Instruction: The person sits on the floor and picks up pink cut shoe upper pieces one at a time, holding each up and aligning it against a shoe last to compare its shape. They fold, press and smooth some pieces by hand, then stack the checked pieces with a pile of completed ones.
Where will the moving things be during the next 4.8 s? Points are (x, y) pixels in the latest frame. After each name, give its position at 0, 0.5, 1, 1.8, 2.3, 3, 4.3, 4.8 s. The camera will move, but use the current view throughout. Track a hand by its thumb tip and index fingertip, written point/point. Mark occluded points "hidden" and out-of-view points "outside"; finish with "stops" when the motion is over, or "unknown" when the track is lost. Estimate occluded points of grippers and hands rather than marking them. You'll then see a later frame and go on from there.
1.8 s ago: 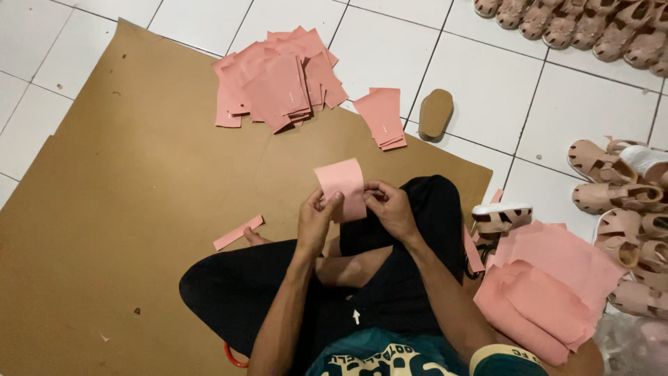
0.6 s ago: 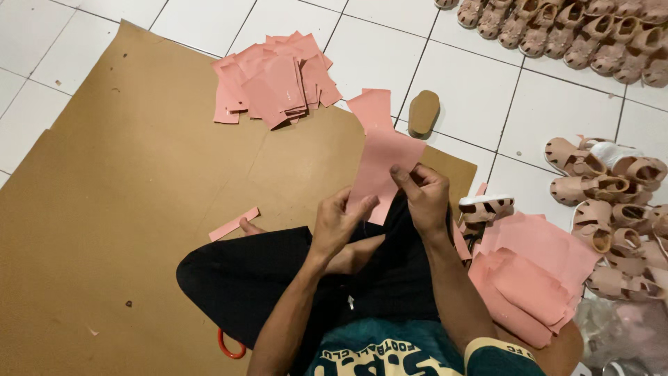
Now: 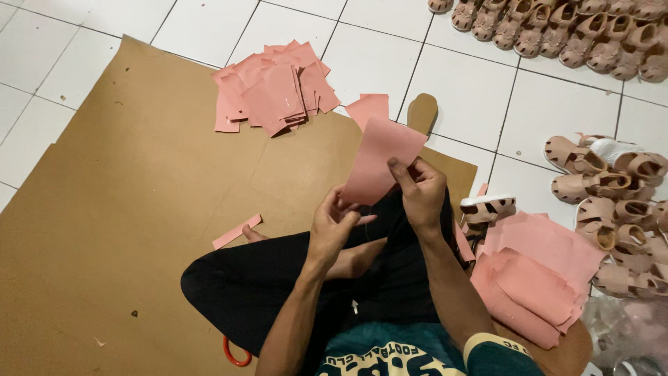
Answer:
pink cut shoe piece: (380, 160) (375, 166) (371, 166) (363, 174) (322, 175) (313, 161) stops
brown insole with grey underside: (422, 113) (422, 113) (422, 113) (422, 113) (422, 113) (404, 110) (358, 202) (347, 198)
left hand: (360, 209)/(358, 187) (358, 204)/(355, 191) (353, 205)/(351, 192) (339, 181)/(332, 164) (320, 189)/(318, 186) (323, 179)/(316, 167) (343, 190)/(344, 186) (327, 183)/(332, 179)
right hand: (392, 159)/(390, 164) (386, 165)/(385, 166) (380, 165)/(380, 169) (372, 175)/(370, 177) (390, 151)/(383, 151) (415, 125)/(418, 120) (375, 194)/(372, 190) (393, 177)/(381, 181)

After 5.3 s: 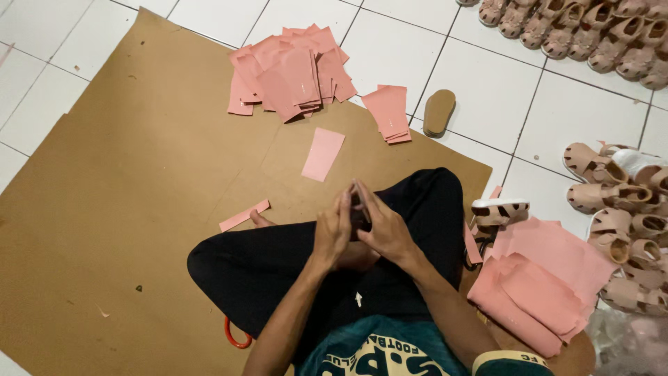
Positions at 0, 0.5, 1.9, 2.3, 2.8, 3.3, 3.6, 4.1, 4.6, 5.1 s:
brown insole with grey underside: (357, 207) (379, 175) (346, 181) (356, 154) (336, 148) (327, 151) stops
left hand: (345, 192)/(350, 181) (317, 172)/(307, 159) (315, 163)/(313, 158) (316, 164)/(311, 159) (320, 188)/(317, 168) (319, 191)/(316, 168) stops
right hand: (360, 222)/(368, 184) (389, 164)/(381, 158) (338, 172)/(333, 155) (361, 139)/(358, 139) (340, 140)/(345, 136) (332, 146)/(337, 140) stops

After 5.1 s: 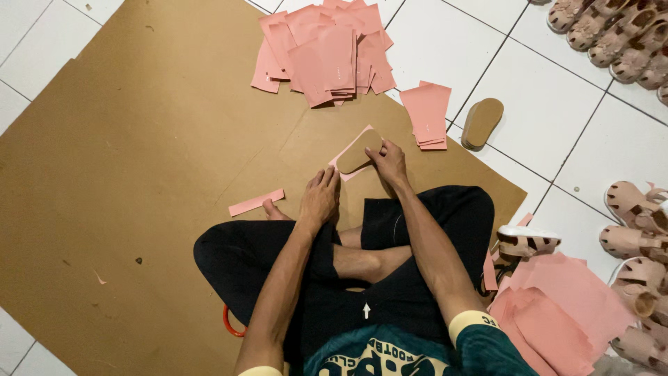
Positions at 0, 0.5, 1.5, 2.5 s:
right hand: (361, 143)/(367, 139) (362, 144)/(365, 138) (361, 144)/(369, 138) (370, 143)/(387, 128)

